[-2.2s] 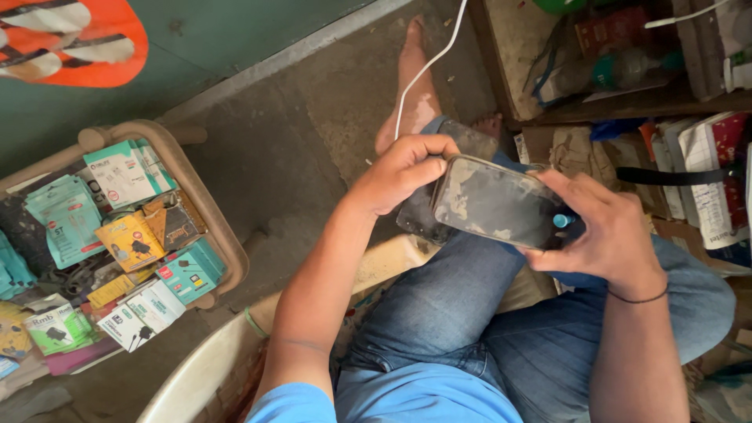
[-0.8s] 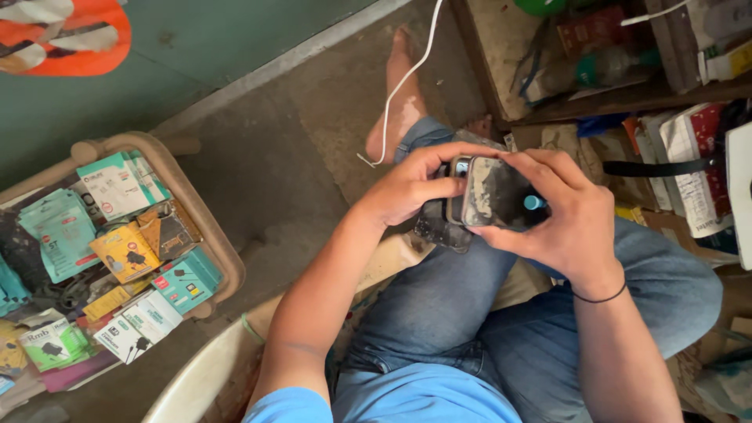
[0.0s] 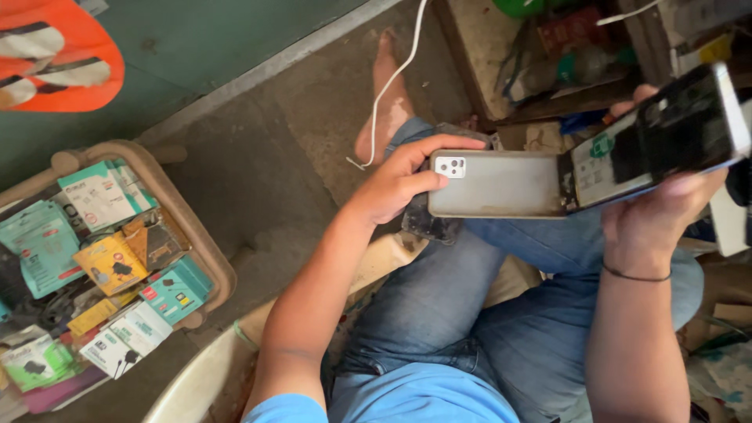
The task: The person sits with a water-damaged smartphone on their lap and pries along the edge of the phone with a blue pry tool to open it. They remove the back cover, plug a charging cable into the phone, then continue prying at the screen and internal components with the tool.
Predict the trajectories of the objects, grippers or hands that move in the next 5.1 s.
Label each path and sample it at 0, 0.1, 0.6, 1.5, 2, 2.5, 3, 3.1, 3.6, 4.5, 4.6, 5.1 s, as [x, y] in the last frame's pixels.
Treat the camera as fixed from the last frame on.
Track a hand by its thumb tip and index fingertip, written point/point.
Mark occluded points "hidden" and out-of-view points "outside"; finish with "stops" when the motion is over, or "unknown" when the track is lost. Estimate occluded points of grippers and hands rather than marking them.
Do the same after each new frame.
smartphone with exposed internals: [650, 139] [656, 132] [510, 171] [476, 171] [472, 173] [447, 163] [425, 157] [421, 157] [402, 149] [410, 142] [413, 145] [433, 155]
translucent phone case with back cover: [496, 184] [496, 186] [456, 204] [536, 192] [536, 192] [502, 198] [483, 201] [478, 200] [514, 168] hidden hidden hidden
blue screwdriver tool: [555, 165] [558, 161] [572, 137] [607, 129] [647, 92] [497, 141] [483, 152] [482, 151] [572, 135] [551, 129] [549, 128] [533, 124]
dark worn phone cover panel: [428, 222] [428, 222] [428, 222] [428, 222] [428, 222] [428, 222] [469, 122] [467, 121] [544, 95] hidden hidden hidden
left hand: [443, 186]/[478, 146] [441, 189]/[479, 147] [458, 163]/[482, 155] [468, 203]/[475, 170] [464, 206]/[471, 171] [439, 179]/[451, 152] [416, 167]/[434, 137] [411, 166]/[432, 133] [391, 156]/[411, 86] [384, 138]/[424, 109] [375, 126]/[431, 107] [382, 118]/[437, 93]
right hand: [684, 189]/[662, 106] [733, 170]/[666, 101] [551, 117]/[521, 129] [611, 122]/[615, 98] [605, 116]/[611, 107] [483, 175]/[474, 148] [469, 184]/[460, 171] [464, 181]/[457, 169] [551, 163]/[551, 155] outside [747, 146]/outside [519, 131]/[574, 92]

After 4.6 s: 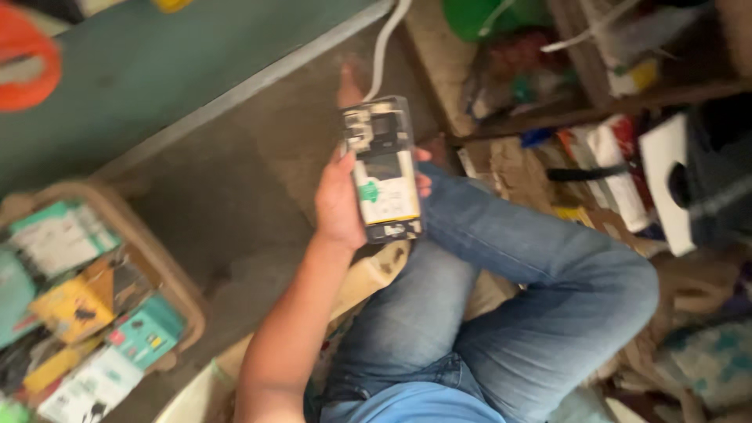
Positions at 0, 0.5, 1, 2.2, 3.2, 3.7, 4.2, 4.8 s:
smartphone with exposed internals: [383, 169] [404, 178] [424, 202] [427, 202] [426, 200] [425, 202] [420, 201] [414, 188]
blue screwdriver tool: [508, 149] [494, 147] [512, 176] [475, 175] [473, 160] [469, 158] [462, 151] [450, 165]
left hand: [345, 153]/[398, 132] [352, 146]/[403, 118] [376, 172]/[423, 139] [366, 171]/[429, 143] [359, 167]/[431, 134] [363, 170]/[428, 140] [358, 168]/[423, 140] [350, 151]/[409, 126]
right hand: [681, 157]/[699, 151] [481, 153]/[527, 117] [504, 173]/[554, 168] [488, 187]/[506, 178] [477, 177]/[514, 168] [461, 174]/[497, 156] [449, 151]/[496, 147] [433, 168]/[492, 162]

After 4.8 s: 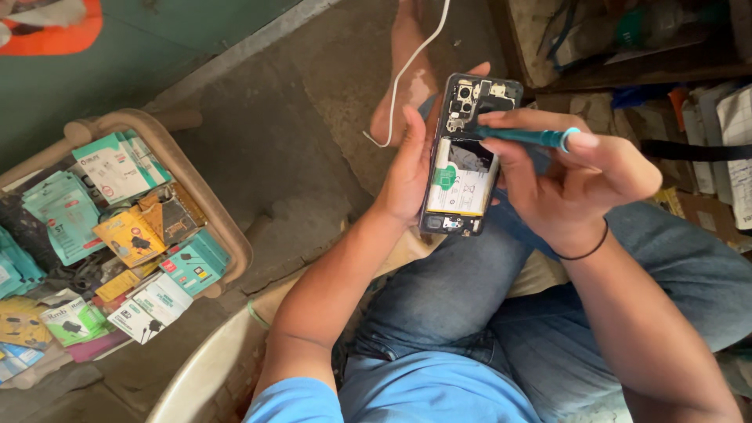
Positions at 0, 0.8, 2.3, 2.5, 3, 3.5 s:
blue screwdriver tool: [523, 136] [507, 139] [499, 166] [495, 175] [523, 153] [504, 170]
left hand: [401, 105]/[475, 77] [403, 107]/[479, 80] [407, 108]/[482, 82] [412, 111]/[485, 82] [418, 114]/[483, 82] [430, 106]/[486, 82]
right hand: [498, 136]/[582, 140] [487, 143]/[556, 144] [481, 158]/[543, 166] [477, 162]/[532, 181] [502, 153]/[578, 159] [488, 165]/[550, 185]

